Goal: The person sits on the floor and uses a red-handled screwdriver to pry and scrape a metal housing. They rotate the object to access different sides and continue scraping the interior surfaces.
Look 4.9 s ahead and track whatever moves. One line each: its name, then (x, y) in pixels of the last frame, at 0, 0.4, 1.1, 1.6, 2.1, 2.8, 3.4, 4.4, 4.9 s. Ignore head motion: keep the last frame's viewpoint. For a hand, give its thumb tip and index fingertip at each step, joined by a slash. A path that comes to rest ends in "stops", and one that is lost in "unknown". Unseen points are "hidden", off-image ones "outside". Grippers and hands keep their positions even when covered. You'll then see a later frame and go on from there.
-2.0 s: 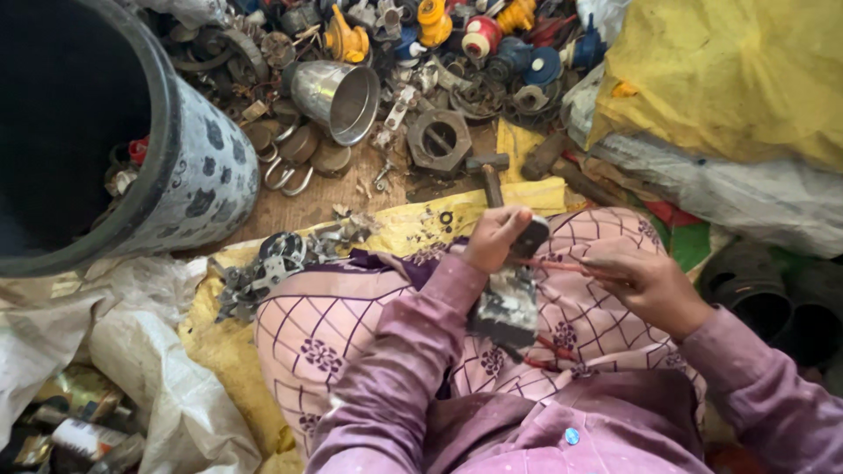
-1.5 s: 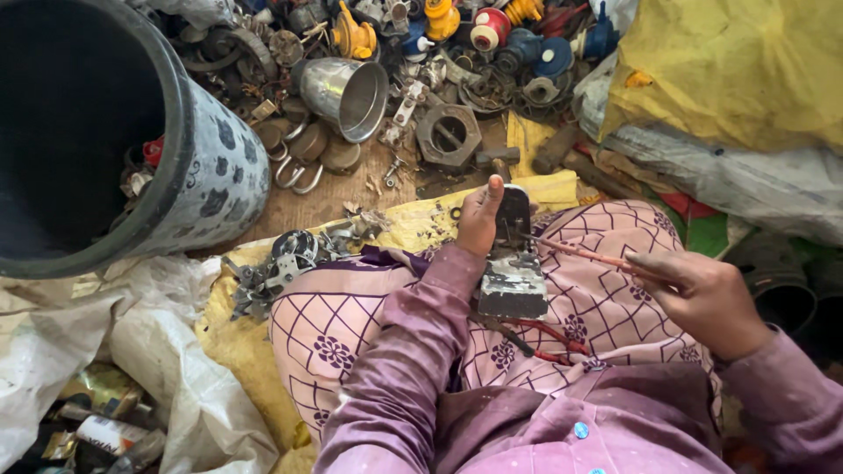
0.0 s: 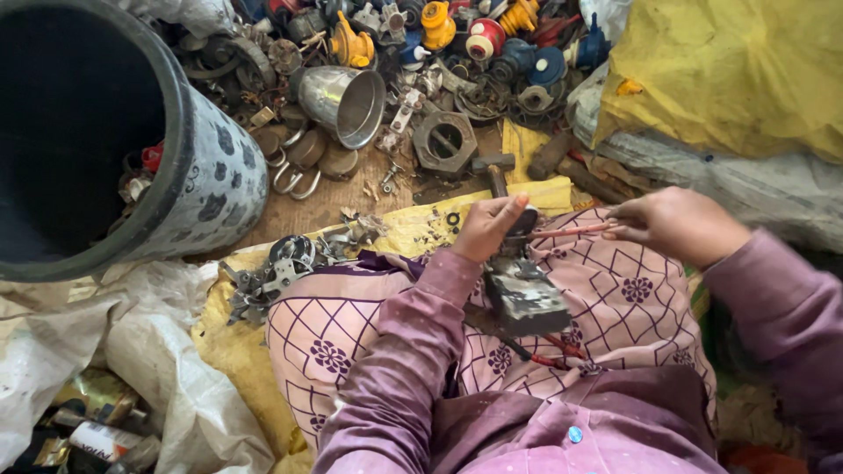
worn metal pedal housing with hinged plate: (523, 279) (511, 276) (500, 279) (514, 283) (514, 287) (514, 289) (515, 297) (495, 289) (480, 247)
red-handled screwdriver: (586, 230) (576, 218) (568, 252) (565, 238) (560, 255) (555, 278) (555, 297) (579, 284) (580, 257)
left hand: (520, 198)/(516, 223) (495, 189)/(516, 218) (490, 187)/(515, 212) (519, 197)/(536, 219) (520, 199)/(537, 224) (528, 204)/(537, 232) (544, 217)/(545, 241) (513, 252)/(508, 210) (454, 214)/(490, 200)
right hand: (608, 234)/(613, 212) (576, 219)/(593, 202) (591, 265)/(595, 247) (604, 241)/(574, 229) (605, 264)/(561, 246) (605, 294)/(561, 270) (602, 314)/(556, 289) (604, 313)/(592, 282) (593, 283)/(593, 256)

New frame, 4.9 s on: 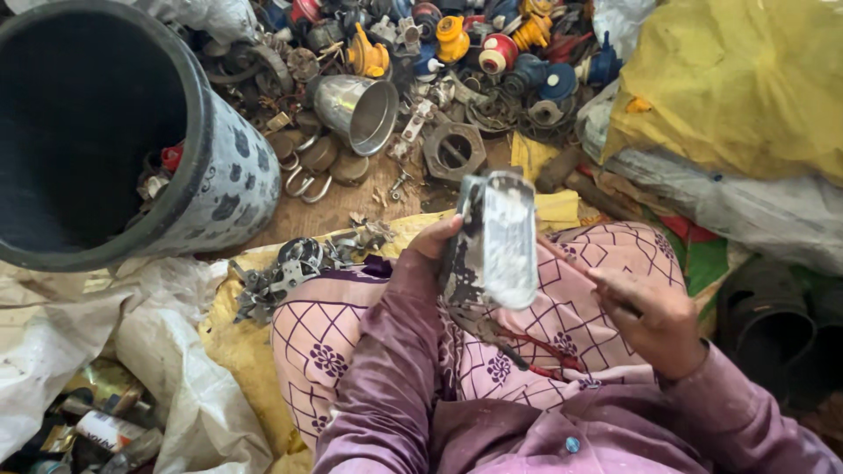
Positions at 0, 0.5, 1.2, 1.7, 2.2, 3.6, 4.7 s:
worn metal pedal housing with hinged plate: (485, 257) (490, 213) (491, 237) (505, 241) (510, 239) (512, 226) (511, 222)
red-handled screwdriver: (585, 271) (576, 279) (620, 324) (630, 306) (633, 309) (641, 304) (638, 287)
left hand: (461, 223)/(497, 211) (465, 201)/(474, 162) (456, 189)/(478, 182) (484, 192)/(512, 174) (484, 196)/(516, 166) (487, 202)/(510, 148) (479, 198)/(497, 144)
right hand: (597, 297)/(598, 270) (579, 302)/(568, 264) (656, 355)/(633, 326) (658, 318)/(631, 312) (675, 321)/(633, 316) (684, 308)/(660, 324) (698, 306)/(655, 298)

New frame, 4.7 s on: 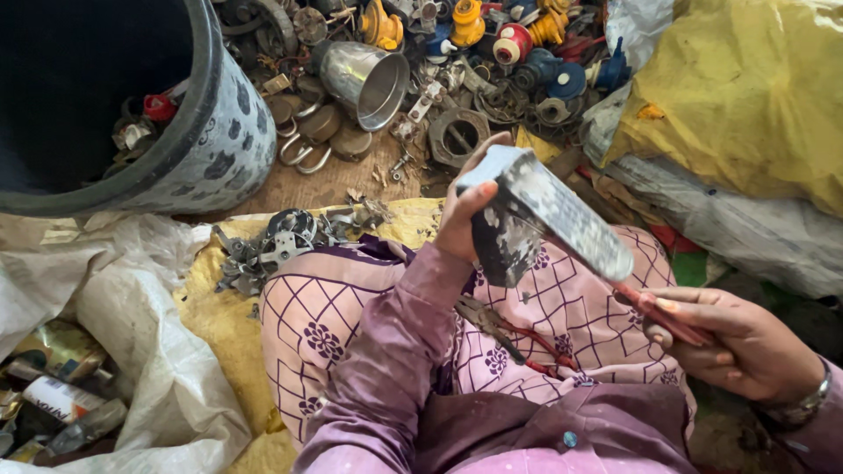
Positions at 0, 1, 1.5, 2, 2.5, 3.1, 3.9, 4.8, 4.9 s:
worn metal pedal housing with hinged plate: (514, 215) (516, 213) (514, 213) (514, 213) (507, 208) (506, 190) (552, 201) (542, 209) (542, 208)
red-handled screwdriver: (624, 291) (628, 286) (639, 289) (644, 280) (610, 259) (574, 226) (672, 225) (668, 240) (671, 242)
left hand: (487, 187)/(507, 135) (487, 180)/(513, 132) (494, 189)/(511, 131) (489, 187)/(506, 132) (482, 174)/(493, 138) (457, 168)/(478, 170) (498, 219)/(492, 167) (478, 216)/(478, 169) (478, 215)/(476, 168)
right hand: (679, 312)/(638, 303) (679, 296)/(650, 307) (690, 297)/(665, 313) (685, 292)/(649, 283) (657, 313)/(647, 266) (542, 233)/(575, 229) (584, 245)/(581, 236) (568, 259)/(564, 250) (571, 260)/(568, 249)

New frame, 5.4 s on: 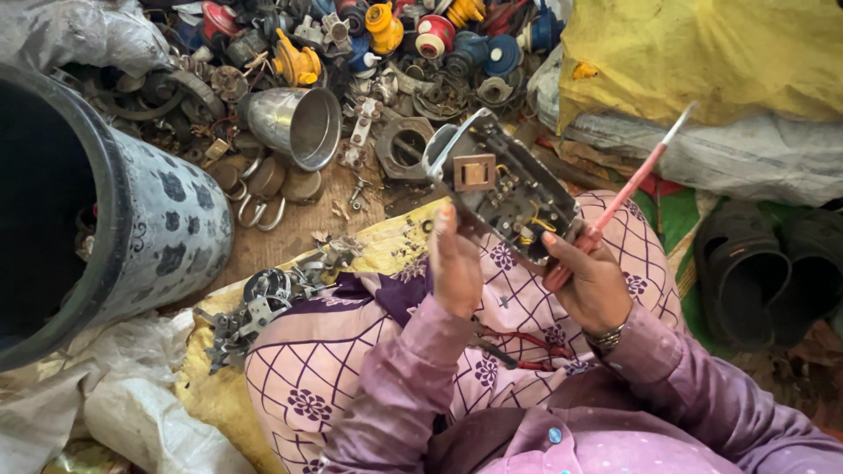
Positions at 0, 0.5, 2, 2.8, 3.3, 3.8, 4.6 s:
worn metal pedal housing with hinged plate: (503, 188) (414, 194) (422, 191) (418, 197) (423, 196) (430, 191) (441, 183)
red-handled screwdriver: (624, 195) (532, 214) (548, 286) (541, 291) (536, 294) (542, 292) (537, 281)
left hand: (440, 215)/(453, 190) (339, 220)/(412, 145) (380, 232)/(424, 145) (380, 249)/(428, 142) (385, 249)/(431, 148) (429, 244)/(432, 146) (458, 241)/(430, 166)
right hand: (553, 239)/(543, 220) (551, 268)/(546, 262) (609, 308)/(576, 317) (598, 311)/(575, 320) (599, 312)/(577, 327) (605, 312)/(587, 326) (589, 318)/(557, 278)

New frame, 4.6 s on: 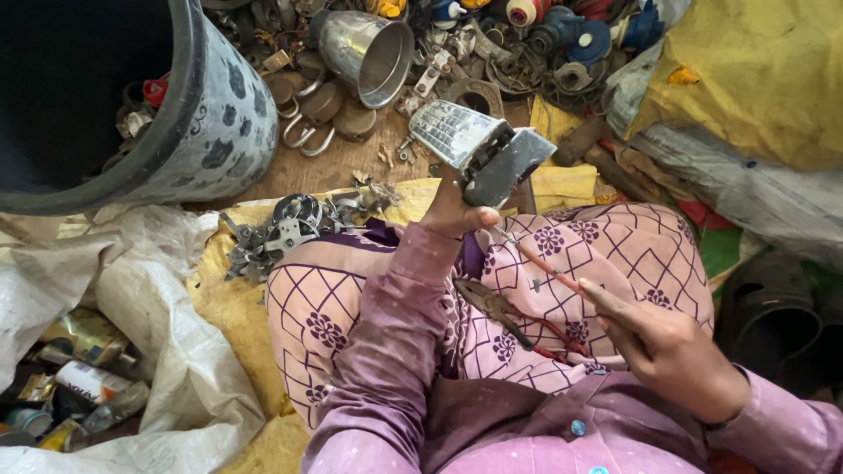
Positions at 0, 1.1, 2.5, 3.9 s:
worn metal pedal housing with hinged plate: (490, 158) (483, 164) (470, 162) (487, 164)
red-handled screwdriver: (561, 278) (572, 281) (574, 269) (584, 282)
left hand: (492, 219)/(482, 138) (436, 187)/(487, 125) (386, 157)/(470, 102) (418, 159)/(495, 113)
right hand: (603, 327)/(583, 280) (622, 332)/(611, 297) (615, 320)/(601, 274) (640, 330)/(611, 300)

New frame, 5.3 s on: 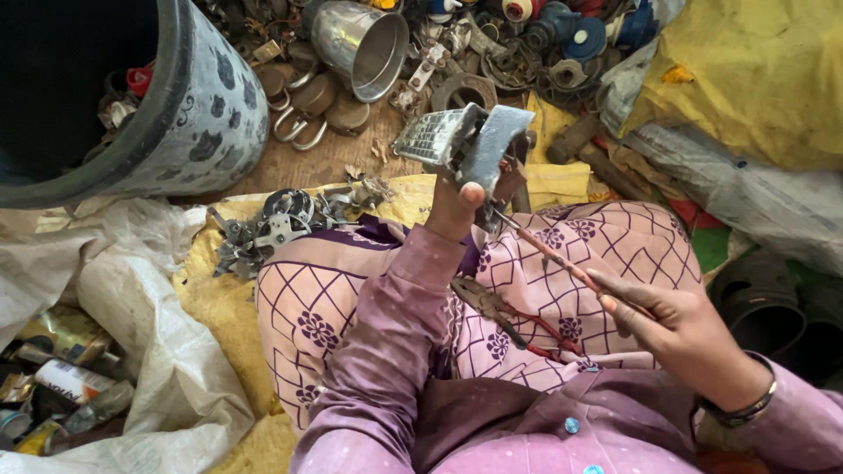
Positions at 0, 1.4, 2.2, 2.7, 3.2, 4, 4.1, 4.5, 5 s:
worn metal pedal housing with hinged plate: (477, 155) (475, 165) (478, 165) (462, 163) (456, 164) (459, 168) (461, 170) (469, 169) (490, 174)
red-handled screwdriver: (572, 267) (596, 283) (590, 283) (582, 270) (579, 263) (600, 256) (604, 252) (603, 253) (612, 258)
left hand: (477, 197)/(479, 136) (391, 139)/(485, 112) (407, 145)/(489, 110) (392, 179)/(460, 113) (381, 184)/(450, 113) (366, 187)/(448, 109) (378, 190)/(457, 110) (398, 191)/(473, 120) (447, 205)/(514, 135)
right hand: (614, 306)/(594, 273) (649, 332)/(633, 299) (647, 319)/(620, 307) (618, 313)/(604, 277) (634, 312)/(599, 265) (640, 280)/(641, 270) (640, 279)/(645, 251) (637, 284)/(639, 247) (656, 288)/(655, 257)

